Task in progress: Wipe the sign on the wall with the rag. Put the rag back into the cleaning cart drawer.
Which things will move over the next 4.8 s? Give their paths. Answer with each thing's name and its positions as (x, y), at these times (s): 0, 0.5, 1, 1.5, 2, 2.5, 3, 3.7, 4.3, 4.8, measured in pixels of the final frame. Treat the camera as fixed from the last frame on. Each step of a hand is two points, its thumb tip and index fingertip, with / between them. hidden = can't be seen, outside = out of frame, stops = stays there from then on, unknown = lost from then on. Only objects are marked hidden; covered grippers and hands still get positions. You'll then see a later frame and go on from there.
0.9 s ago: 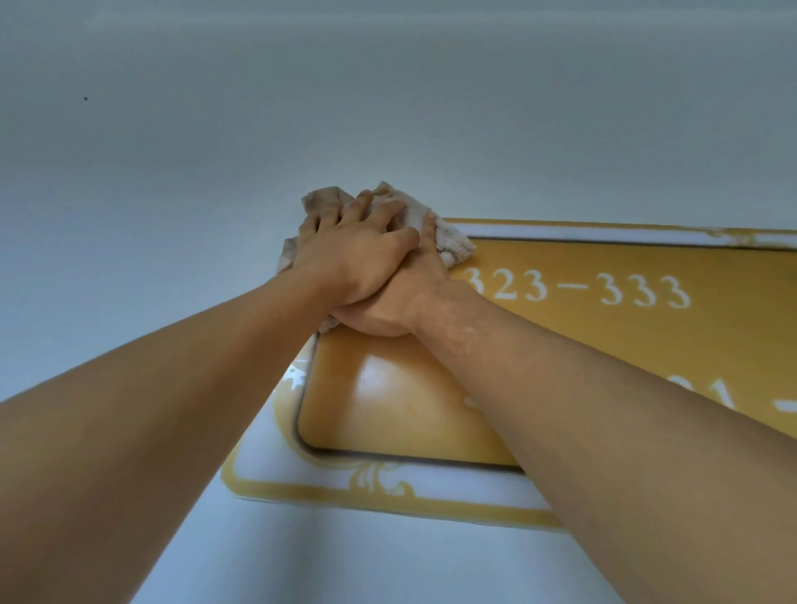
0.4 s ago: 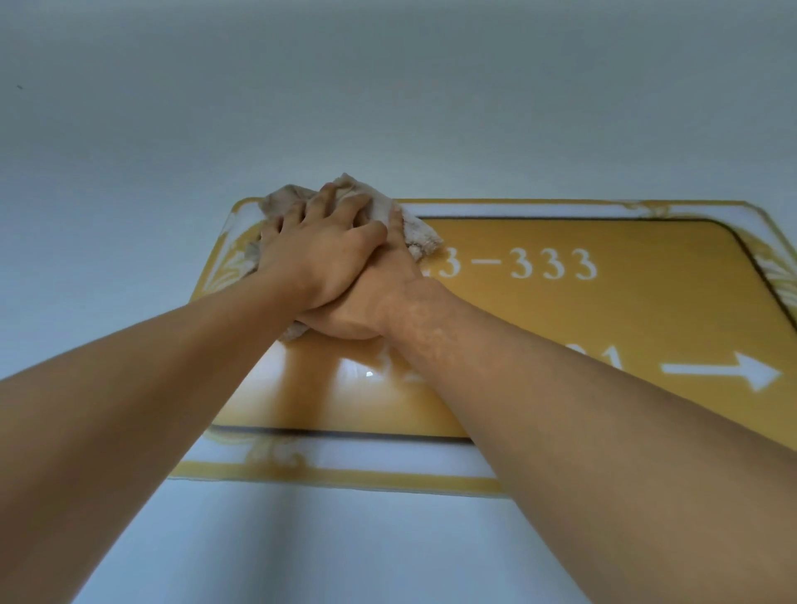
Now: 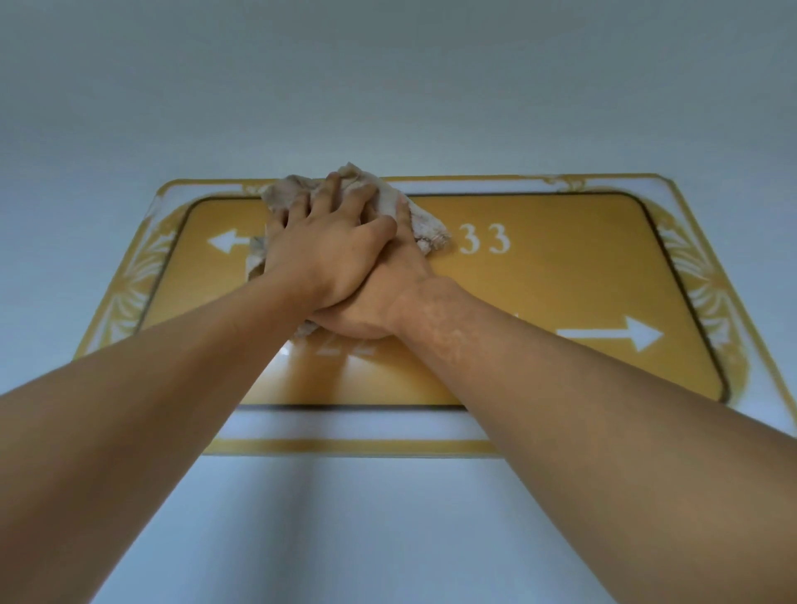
beige rag: (346, 234) (477, 266) (625, 310) (758, 345) (719, 362) (707, 362) (765, 365) outside hidden hidden
left hand: (386, 223)/(374, 185) (525, 256)/(498, 215) (692, 297)/(628, 251) outside/(746, 279) (677, 364)/(615, 315) (666, 357)/(634, 349) (696, 306)/(684, 325) outside unknown
right hand: (290, 291)/(289, 209) (424, 329)/(424, 235) (585, 383)/(569, 276) (718, 423)/(732, 307) (728, 346)/(673, 330) (704, 317)/(721, 256) outside outside unknown

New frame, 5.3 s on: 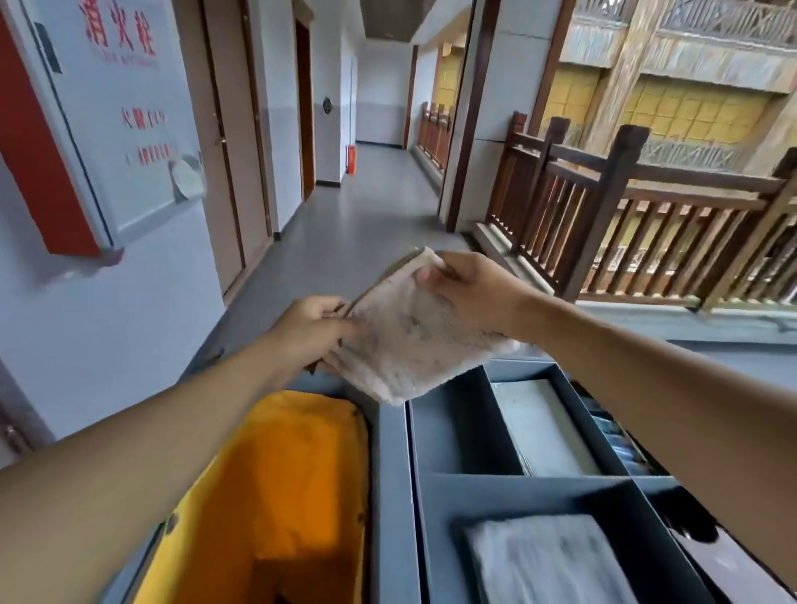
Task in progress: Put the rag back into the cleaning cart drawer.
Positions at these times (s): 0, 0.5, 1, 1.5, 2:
beige rag: (412, 330) (467, 396) (462, 395) (453, 415) (457, 423)
left hand: (369, 323)/(368, 323) (457, 381)/(467, 349) (448, 364)/(453, 361) (428, 390)/(432, 386) (434, 386)/(431, 383)
right hand: (420, 267)/(435, 292) (437, 341)/(462, 351) (498, 384)/(494, 377) (471, 375)/(467, 378) (474, 367)/(478, 376)

